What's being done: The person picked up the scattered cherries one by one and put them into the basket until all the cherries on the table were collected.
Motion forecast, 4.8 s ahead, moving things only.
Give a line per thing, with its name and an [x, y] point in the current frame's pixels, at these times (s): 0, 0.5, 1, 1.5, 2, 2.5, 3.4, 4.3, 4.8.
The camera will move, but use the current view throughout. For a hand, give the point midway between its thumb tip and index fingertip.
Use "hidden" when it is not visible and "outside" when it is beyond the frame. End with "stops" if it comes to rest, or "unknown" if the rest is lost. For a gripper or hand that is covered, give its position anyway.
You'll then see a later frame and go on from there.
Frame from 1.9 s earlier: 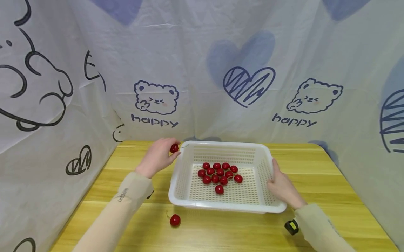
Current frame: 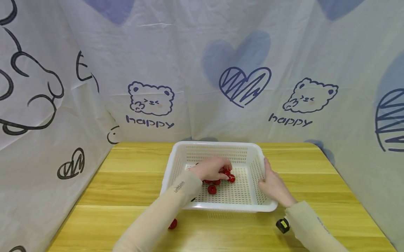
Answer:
red cherry: [225, 173] [226, 179] [224, 182] [221, 184] stops
left hand: [227, 172] [226, 179] [222, 179] [220, 177] [216, 170] [207, 164] [188, 187] [183, 209] [180, 215]

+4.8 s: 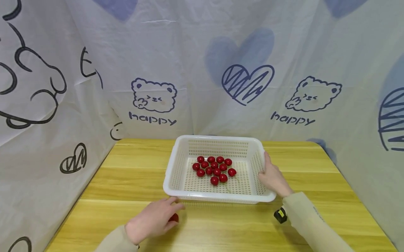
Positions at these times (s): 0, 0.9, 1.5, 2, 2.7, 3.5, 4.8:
red cherry: [174, 218] [181, 222] [184, 221] [188, 220] [193, 203] [201, 169] [202, 149]
left hand: [181, 211] [183, 217] [187, 221] [186, 217] [194, 204] [200, 172] [201, 152]

